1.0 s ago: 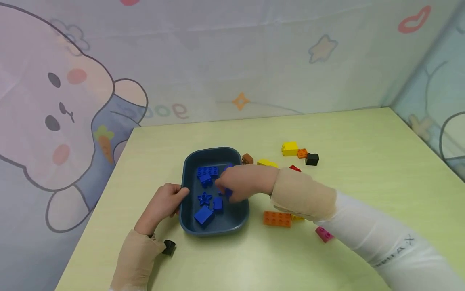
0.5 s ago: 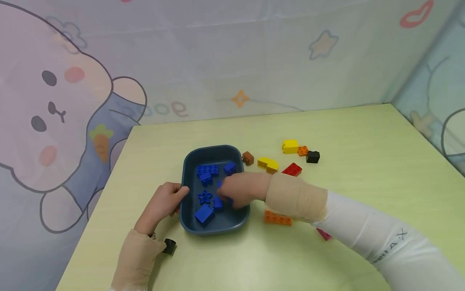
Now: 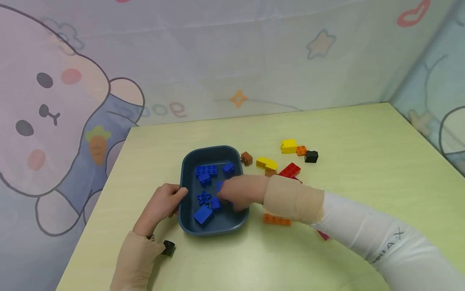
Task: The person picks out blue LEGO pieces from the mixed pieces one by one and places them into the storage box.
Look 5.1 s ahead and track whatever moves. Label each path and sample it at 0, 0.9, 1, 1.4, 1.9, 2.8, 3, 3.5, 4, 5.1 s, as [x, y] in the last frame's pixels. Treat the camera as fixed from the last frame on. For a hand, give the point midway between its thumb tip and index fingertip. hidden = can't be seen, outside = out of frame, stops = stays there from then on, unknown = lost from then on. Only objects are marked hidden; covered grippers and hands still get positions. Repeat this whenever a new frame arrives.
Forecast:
blue square LEGO brick: hidden [290, 203] [290, 203] [290, 203] [290, 203] [290, 201] [291, 197] [293, 190] [288, 181] hidden
right hand: [237, 202] [254, 171] [263, 168] [289, 170] [284, 198] [286, 204] [287, 201] [287, 192] [281, 184] [242, 179]

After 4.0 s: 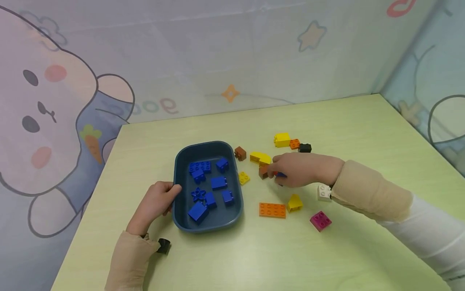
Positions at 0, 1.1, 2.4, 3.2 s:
right hand: [275, 178] [235, 174] [223, 210] [222, 214]

